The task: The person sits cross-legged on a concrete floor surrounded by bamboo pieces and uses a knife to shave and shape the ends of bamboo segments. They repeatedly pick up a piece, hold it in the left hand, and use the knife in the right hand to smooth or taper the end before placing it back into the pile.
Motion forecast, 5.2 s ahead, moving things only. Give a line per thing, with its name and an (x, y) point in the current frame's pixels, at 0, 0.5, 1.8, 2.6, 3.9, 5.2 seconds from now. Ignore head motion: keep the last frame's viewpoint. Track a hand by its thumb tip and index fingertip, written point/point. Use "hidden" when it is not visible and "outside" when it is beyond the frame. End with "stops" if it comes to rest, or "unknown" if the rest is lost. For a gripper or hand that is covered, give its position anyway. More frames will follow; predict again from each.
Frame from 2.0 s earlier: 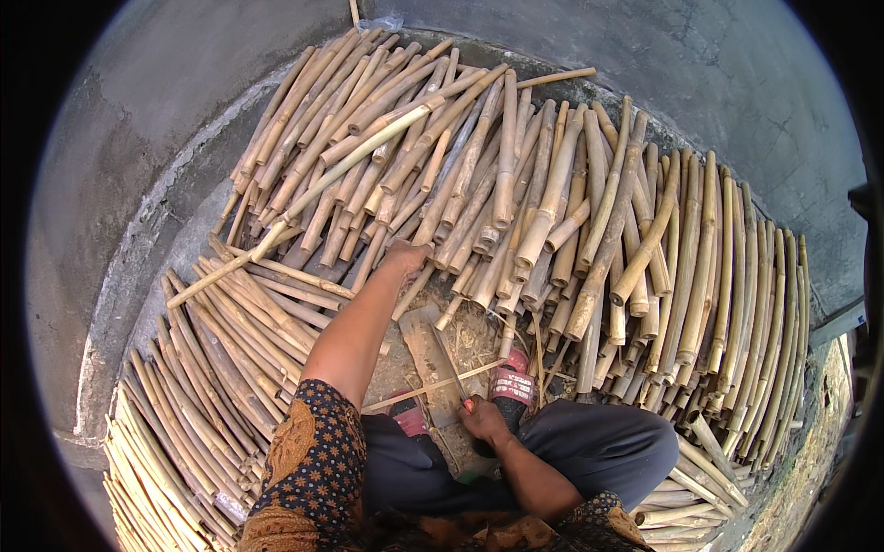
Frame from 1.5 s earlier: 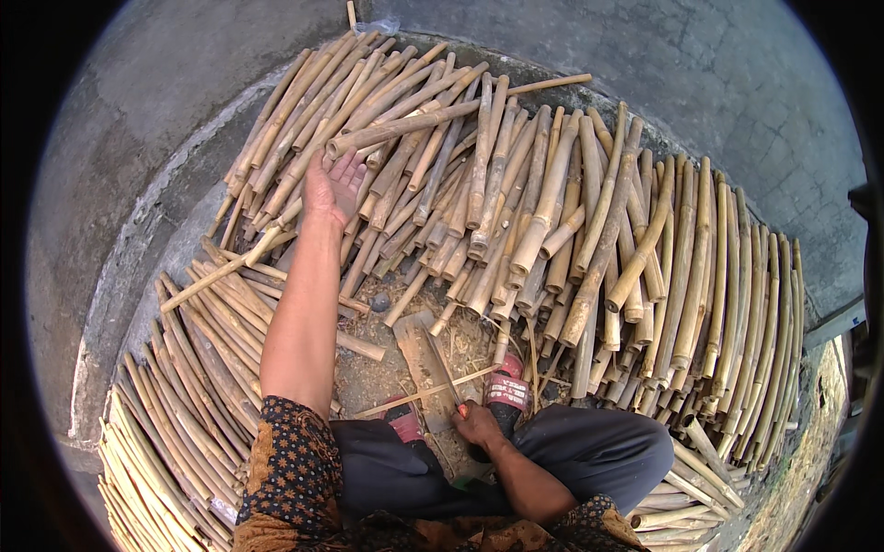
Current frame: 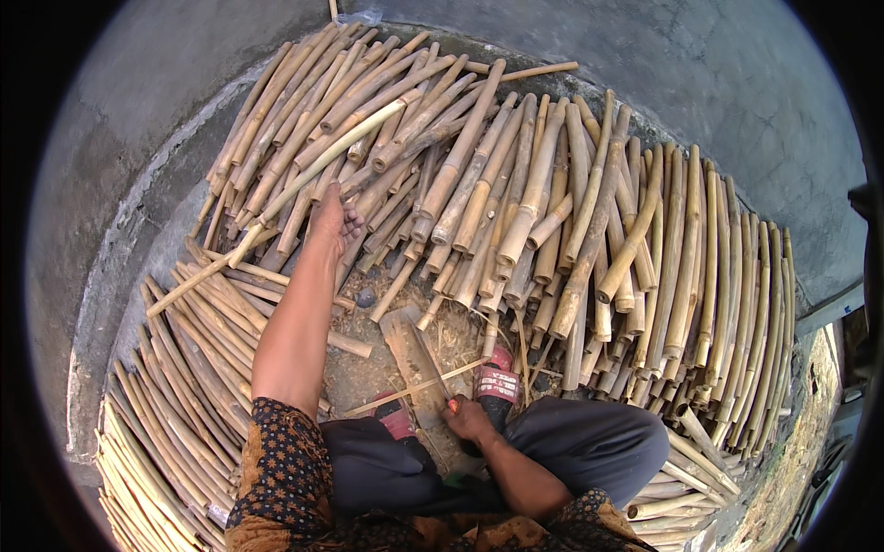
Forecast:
knife with orange handle: (437, 370) (437, 370) (436, 372) (436, 371) (435, 366) (420, 326)
thick brown bamboo segment: (466, 139) (466, 139) (466, 139) (468, 139) (314, 123) (247, 347)
left hand: (334, 179)/(351, 202) (321, 167)/(348, 178) (429, 220)/(427, 237) (431, 215)/(418, 220) (178, 142)/(191, 141) (87, 289)/(102, 302)

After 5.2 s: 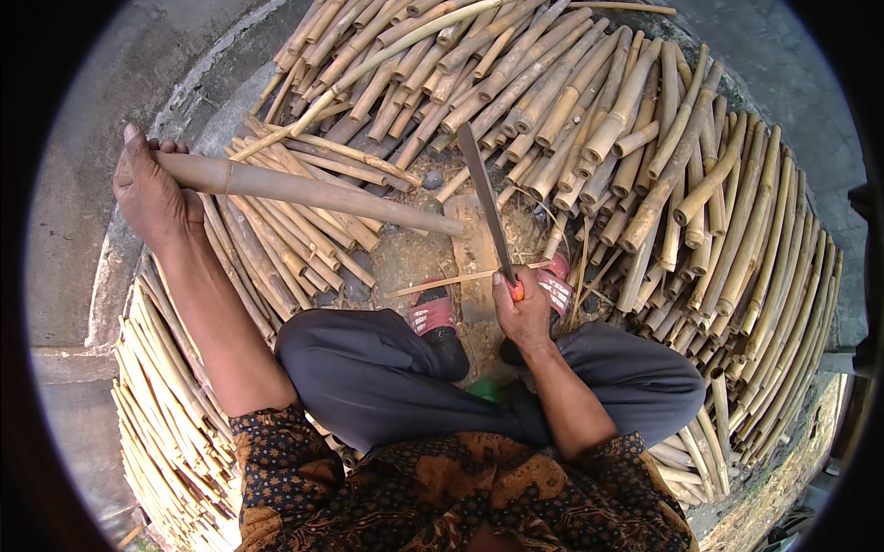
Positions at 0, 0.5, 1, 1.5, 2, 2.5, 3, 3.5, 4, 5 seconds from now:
knife with orange handle: (489, 210) (487, 202) (490, 216) (493, 196) (499, 196) (494, 209) (496, 218) (492, 228) (483, 254) (489, 249)
left hand: (134, 132)/(148, 145) (140, 122)/(153, 135) (149, 131)/(157, 140) (154, 127)/(160, 134) (155, 124)/(161, 130) (156, 122)/(156, 130) (153, 129)/(154, 135) (130, 147)/(145, 145) (119, 168)/(137, 154) (110, 187)/(134, 155)
right hand: (496, 284)/(503, 282) (493, 288)/(502, 284) (496, 288)/(504, 294) (494, 288)/(503, 285) (498, 289)/(506, 291) (498, 290)/(505, 300) stops

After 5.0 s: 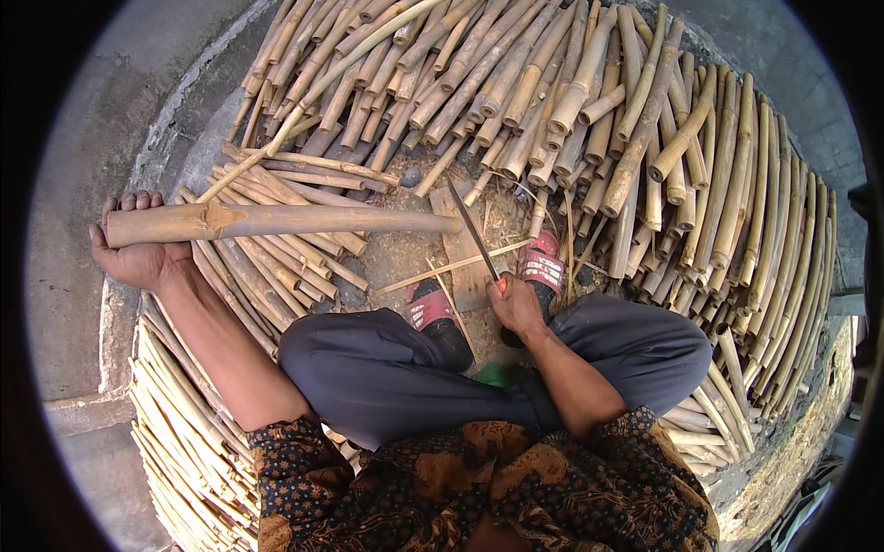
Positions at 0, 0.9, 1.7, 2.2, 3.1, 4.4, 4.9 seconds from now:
knife with orange handle: (474, 236) (476, 233) (465, 125) (715, 152) (373, 172) (351, 160) (390, 156)
thick brown bamboo segment: (287, 219) (230, 216) (281, 253) (311, 250) (306, 270) (273, 274) (299, 245)
left hand: (101, 231)/(119, 198) (86, 237)/(117, 203) (88, 249)/(172, 183) (96, 245)/(191, 175) (78, 336)/(157, 233) (85, 338)/(160, 263) (80, 305)/(171, 262)
right hand: (491, 284)/(500, 288) (492, 278)/(505, 284) (453, 314)/(453, 320) (459, 329)/(463, 318) (391, 281)/(410, 291) (388, 278)/(410, 284) (418, 275)/(434, 291)

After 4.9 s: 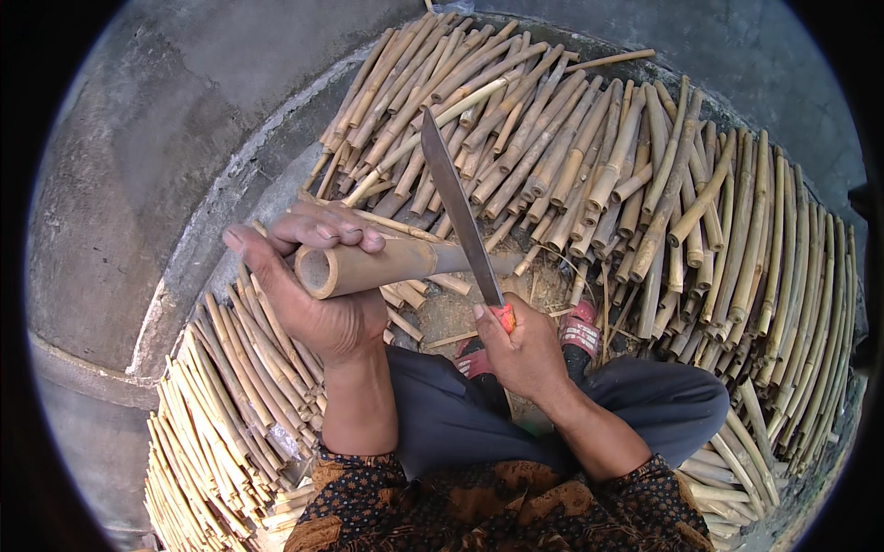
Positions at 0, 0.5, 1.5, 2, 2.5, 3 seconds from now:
knife with orange handle: (464, 221) (446, 188) (463, 232) (513, 287) (529, 316) (534, 306)
thick brown bamboo segment: (417, 258) (419, 276) (424, 278) (400, 206) (405, 183) (249, 375)
left hand: (221, 254)/(327, 248) (216, 253)/(323, 277) (243, 243)/(333, 263) (369, 182)/(334, 147) (472, 227)/(462, 218) (245, 357)/(247, 365)
right hand: (478, 311)/(488, 327) (475, 329)/(486, 340) (479, 319)/(495, 328) (523, 327)/(532, 330) (537, 351)/(545, 352) (542, 348)/(549, 352)

